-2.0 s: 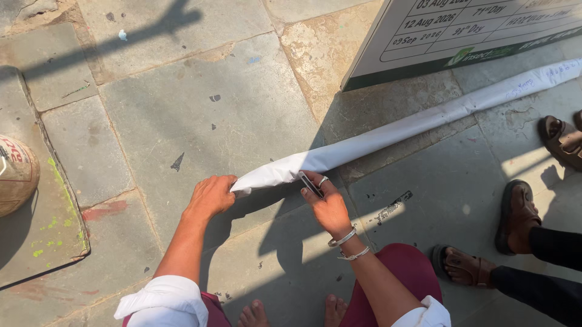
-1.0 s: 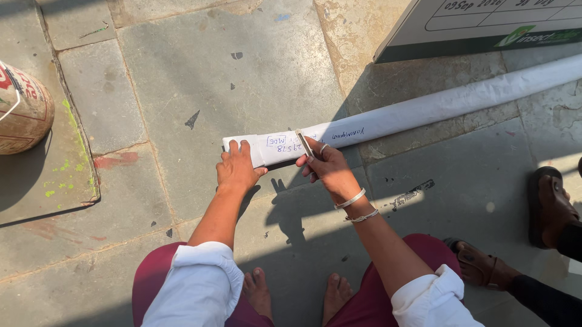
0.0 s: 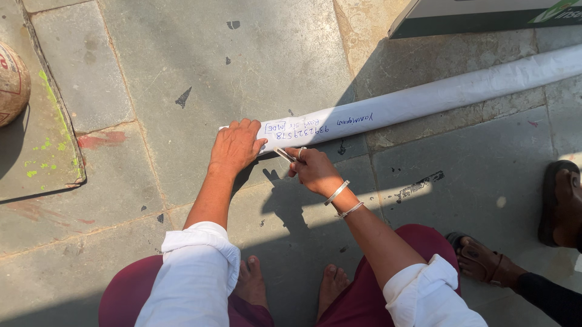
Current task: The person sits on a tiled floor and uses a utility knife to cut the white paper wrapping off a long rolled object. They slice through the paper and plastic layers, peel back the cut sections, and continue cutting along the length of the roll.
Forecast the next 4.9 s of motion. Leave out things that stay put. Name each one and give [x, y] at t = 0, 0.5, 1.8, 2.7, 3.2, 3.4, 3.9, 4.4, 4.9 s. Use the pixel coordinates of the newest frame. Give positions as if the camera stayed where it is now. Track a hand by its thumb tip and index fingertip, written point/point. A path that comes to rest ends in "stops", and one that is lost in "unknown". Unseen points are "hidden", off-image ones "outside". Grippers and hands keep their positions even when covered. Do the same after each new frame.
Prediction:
long roll wrapped in white paper: [405, 104] [396, 109] [405, 101] [397, 113] [398, 109] [401, 111] [400, 115] [392, 118] [388, 121]
utility knife: [286, 157] [289, 158] [305, 125] [291, 151] [297, 147] [297, 155] [285, 168] [284, 162] [281, 179]
left hand: [265, 142]/[255, 129] [259, 151]/[271, 147] [259, 144]/[249, 150] [276, 162]/[252, 172] [258, 166]/[245, 197] [262, 164]/[243, 170] [266, 173]/[248, 184] [266, 172]/[259, 196] [245, 163]/[240, 166]
right hand: [291, 165]/[284, 151] [294, 166]/[286, 152] [283, 133]/[301, 120] [285, 158]/[291, 135] [286, 148]/[296, 136] [291, 155]/[295, 145] [289, 165]/[288, 149] [275, 169]/[273, 154] [279, 174]/[275, 159]

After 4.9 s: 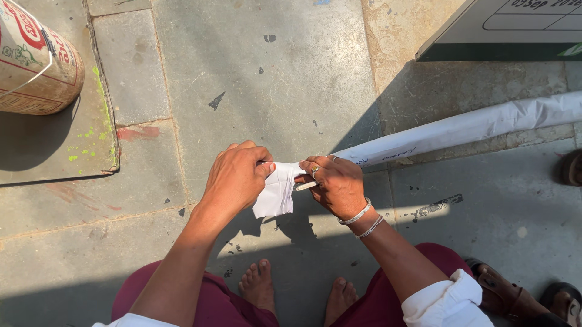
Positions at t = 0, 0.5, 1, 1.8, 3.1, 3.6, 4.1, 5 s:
long roll wrapped in white paper: [418, 139] [424, 141] [429, 145] [429, 143] [432, 144] [422, 141] [413, 136] [405, 141]
utility knife: [306, 185] [302, 196] [310, 178] [323, 178] [325, 176] [325, 160] [323, 151] [315, 162]
left hand: [274, 167]/[268, 168] [291, 159]/[271, 183] [297, 165]/[277, 186] [299, 167]/[273, 188] [300, 184]/[278, 196] [299, 168]/[279, 173] [261, 182]/[243, 180] [267, 163]/[271, 162]
right hand: [304, 180]/[302, 165] [309, 194]/[300, 180] [301, 215]/[299, 171] [317, 209]/[316, 166] [314, 198]/[320, 183] [309, 174]/[322, 165] [309, 162]/[321, 156] [300, 176]/[309, 153]

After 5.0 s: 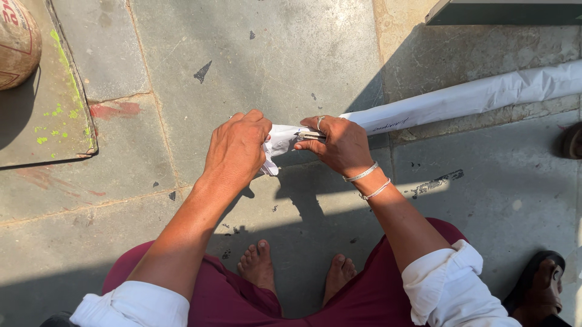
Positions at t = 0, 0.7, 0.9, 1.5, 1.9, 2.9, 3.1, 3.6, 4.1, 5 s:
long roll wrapped in white paper: [411, 111] [432, 105] [426, 108] [415, 112] [418, 110] [411, 120] [413, 116] [409, 122] [415, 111] [419, 112]
utility knife: [312, 135] [323, 116] [320, 122] [311, 136] [318, 124] [315, 148] [317, 136] [308, 141] [336, 116] [318, 128]
left hand: [260, 138]/[265, 136] [243, 138]/[241, 139] [251, 127]/[223, 133] [262, 165]/[250, 162] [267, 162]/[252, 166] [275, 175]/[249, 190] [266, 215]/[241, 228] [206, 169]/[204, 154] [226, 142]/[220, 138] [230, 147]/[228, 143]
right hand: [296, 151]/[306, 125] [305, 125]/[318, 121] [305, 128]/[313, 128] [307, 140]/[310, 136] [304, 131]/[313, 126] [311, 147]/[319, 142] [303, 142]/[316, 137] [306, 138]/[313, 137] [329, 117]/[324, 108] [296, 131]/[295, 136]

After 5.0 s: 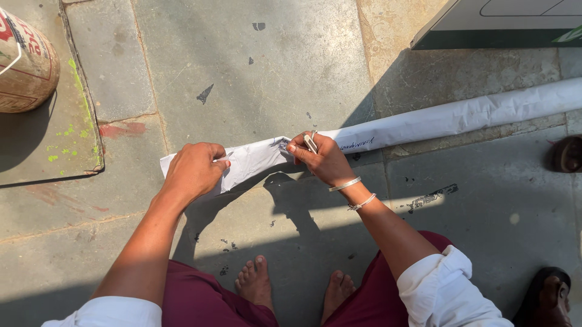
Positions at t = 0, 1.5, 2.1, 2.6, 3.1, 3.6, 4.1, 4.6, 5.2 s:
long roll wrapped in white paper: [405, 128] [393, 131] [388, 122] [386, 125] [382, 127] [394, 131] [385, 128] [379, 131] [385, 142]
utility knife: [311, 144] [274, 174] [266, 167] [270, 157] [274, 180] [278, 206] [271, 163] [265, 127] [282, 143]
left hand: [227, 163]/[225, 159] [238, 155]/[227, 163] [224, 133]/[225, 150] [275, 179]/[258, 189] [204, 172]/[208, 167] [231, 91]/[239, 83] [231, 147]/[237, 136] [192, 235]/[204, 229] [133, 98]/[130, 95]
right hand: [290, 147]/[290, 152] [257, 181]/[264, 190] [251, 196]/[252, 162] [253, 158]/[255, 150] [268, 170]/[264, 159] [274, 238]/[269, 219] [252, 170]/[249, 160] [242, 140]/[247, 139] [256, 158]/[261, 158]

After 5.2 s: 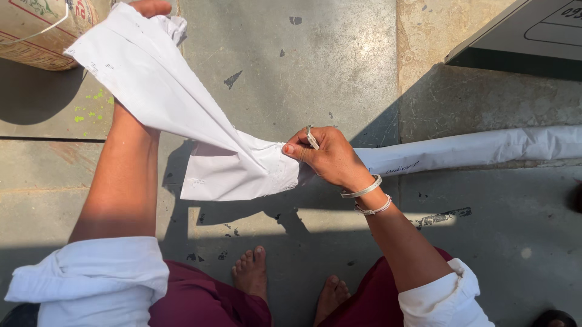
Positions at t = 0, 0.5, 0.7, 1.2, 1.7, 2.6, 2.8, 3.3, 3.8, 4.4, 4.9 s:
long roll wrapped in white paper: [418, 156] [421, 144] [422, 153] [436, 133] [436, 129] [442, 135] [447, 135] [446, 146] [445, 145] [445, 147] [457, 144]
utility knife: [313, 141] [323, 112] [308, 154] [371, 97] [348, 110] [350, 115] [355, 119] [350, 132] [353, 144] [363, 141] [346, 146]
left hand: [175, 74]/[172, 71] [199, 168]/[199, 167] [197, 166]/[199, 165] [172, 182]/[176, 184] [142, 207]/[150, 210] [286, 169]/[276, 139] [281, 150]/[283, 148] [284, 150]/[282, 151] [287, 127]/[284, 143] [293, 143]/[305, 135] [293, 163]/[293, 158]
right hand: [285, 151]/[289, 153] [300, 115]/[302, 119] [285, 161]/[287, 159] [339, 99]/[335, 108] [323, 107]/[323, 111] [324, 119]/[323, 126] [326, 126]/[325, 134] [324, 135]/[325, 140] [322, 151]/[327, 152] [329, 142]/[333, 145] [327, 140]/[325, 135]

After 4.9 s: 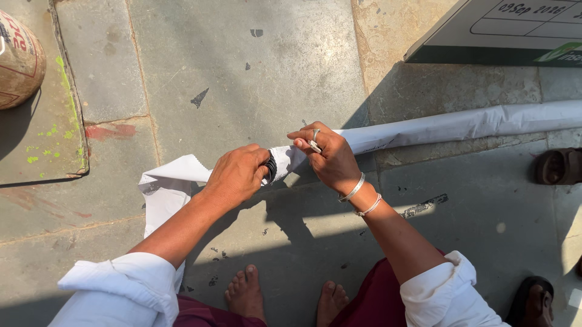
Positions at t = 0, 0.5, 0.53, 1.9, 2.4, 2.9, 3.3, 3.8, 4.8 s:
long roll wrapped in white paper: [414, 132] [401, 135] [402, 135] [392, 144] [394, 144] [402, 150] [414, 145] [404, 148] [388, 152]
utility knife: [315, 146] [359, 150] [356, 150] [287, 173] [383, 136] hidden hidden hidden hidden
left hand: [265, 171]/[265, 165] [245, 166]/[247, 154] [245, 166]/[247, 156] [237, 181]/[242, 175] [233, 182]/[235, 183] [236, 184]/[241, 185] [239, 184]/[247, 186] [243, 189]/[248, 191] [233, 181]/[239, 190]
right hand: [296, 143]/[293, 138] [351, 164]/[349, 127] [348, 165]/[347, 129] [295, 174]/[285, 153] [365, 143]/[380, 132] [402, 141]/[417, 158] [402, 143]/[411, 165] [405, 148]/[406, 162] [418, 152]/[404, 159]

